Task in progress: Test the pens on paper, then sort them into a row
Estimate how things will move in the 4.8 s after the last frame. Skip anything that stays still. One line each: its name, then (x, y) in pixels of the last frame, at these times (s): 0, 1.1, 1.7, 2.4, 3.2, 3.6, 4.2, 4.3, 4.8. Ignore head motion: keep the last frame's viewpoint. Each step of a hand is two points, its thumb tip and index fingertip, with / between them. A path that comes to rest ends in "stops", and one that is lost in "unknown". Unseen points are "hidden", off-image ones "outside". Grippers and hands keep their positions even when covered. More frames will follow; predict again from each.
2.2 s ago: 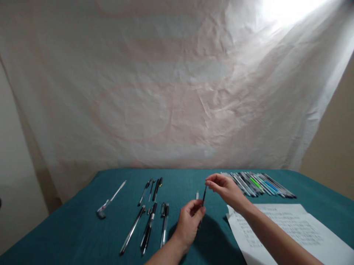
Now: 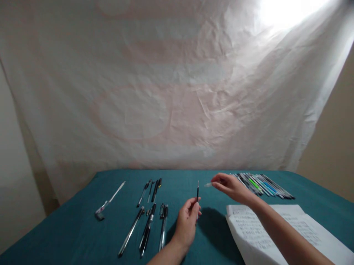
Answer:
clear retractable pen: (197, 205) (203, 209) (201, 208) (201, 207) (202, 207) (202, 206) (203, 211) stops
translucent pen tip section: (209, 185) (213, 184) (207, 196) (207, 196) (206, 194) (204, 192) (206, 196) (207, 197) (206, 194)
left hand: (198, 203)/(200, 199) (206, 211)/(208, 205) (204, 210)/(207, 203) (203, 208)/(205, 201) (203, 207)/(207, 202) (203, 207)/(205, 202) (204, 208)/(208, 206) stops
right hand: (214, 185)/(213, 185) (216, 178)/(215, 179) (208, 189)/(208, 192) (210, 190)/(208, 191) (211, 189)/(203, 187) (209, 187)/(203, 186) (207, 187)/(205, 191) (207, 187)/(207, 192) (208, 184)/(204, 190)

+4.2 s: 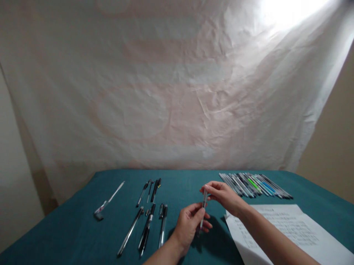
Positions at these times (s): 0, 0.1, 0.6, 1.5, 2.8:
clear retractable pen: (202, 211) (203, 211) (202, 210) (202, 210) (210, 208)
left hand: (204, 208)/(207, 206) (204, 208)/(208, 206) (203, 208)/(207, 206) (204, 210)/(205, 211) (213, 210)/(207, 199)

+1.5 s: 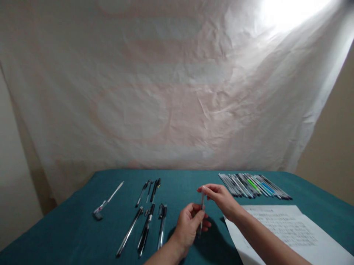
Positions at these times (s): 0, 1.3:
clear retractable pen: (202, 211) (210, 209)
left hand: (204, 210)/(204, 211) (212, 210)/(206, 200)
right hand: (204, 188)/(199, 192) (210, 182)/(203, 187)

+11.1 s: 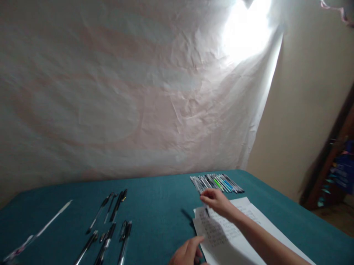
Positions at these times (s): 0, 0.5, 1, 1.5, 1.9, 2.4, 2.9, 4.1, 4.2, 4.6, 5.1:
clear retractable pen: (206, 208) (237, 182) (231, 186) hidden hidden hidden hidden hidden hidden hidden hidden
clear pen barrel with black grip: (125, 244) (125, 244) (125, 244) (125, 244) (125, 244) outside (139, 256) (165, 231) (166, 230) (172, 231) (170, 217)
thin black ink refill: hidden hidden hidden hidden hidden hidden hidden (159, 229) (163, 226) (167, 226) (170, 208)
right hand: (203, 199)/(203, 202) (235, 181)/(237, 183) (225, 180)/(225, 181) (161, 247)/(154, 245) outside outside outside (167, 239)/(166, 237) (170, 236)/(169, 235) (180, 235)/(176, 231) (167, 221)/(169, 225)

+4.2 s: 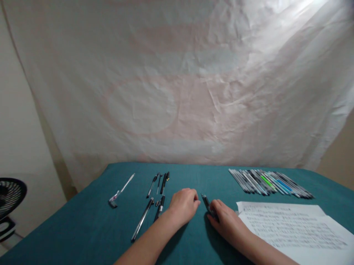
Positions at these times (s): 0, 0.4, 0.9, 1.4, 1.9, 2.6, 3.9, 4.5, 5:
clear pen barrel with black grip: (211, 208) (217, 211) (216, 198) (220, 199) (223, 198) (223, 198) (214, 200) (222, 199) (225, 199)
thin black ink refill: (206, 205) (210, 206) (213, 191) (221, 187) (244, 167) (234, 171) hidden hidden hidden
left hand: (200, 203)/(198, 203) (220, 220)/(217, 224) (211, 199)/(208, 199) (219, 210)/(216, 202) (219, 212)/(222, 208) (220, 211)/(222, 208) (218, 214)/(219, 206) (219, 210)/(222, 205) (220, 210)/(223, 205)
right hand: (214, 215)/(212, 214) (224, 218)/(219, 213) (211, 201)/(213, 205) (218, 189)/(220, 193) (241, 170)/(240, 174) (232, 178)/(232, 182) (203, 205)/(204, 204) (240, 179)/(235, 178) (239, 186)/(235, 187)

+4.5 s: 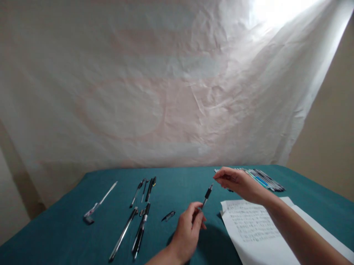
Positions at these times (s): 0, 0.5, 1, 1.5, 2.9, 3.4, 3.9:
clear pen barrel with black grip: (204, 202) (206, 203) (207, 205) (207, 205) (208, 206) (210, 207) (217, 209)
left hand: (202, 214)/(206, 208) (203, 213)/(206, 208) (204, 214)/(207, 209) (203, 214)/(207, 207) (203, 215)/(208, 208) (204, 216)/(210, 208) (212, 224)/(211, 204)
right hand: (220, 180)/(216, 180) (220, 188)/(217, 189) (220, 192)/(219, 195) (221, 194)/(219, 195) (221, 196)/(218, 197) (223, 199)/(225, 204) (233, 202)/(232, 204)

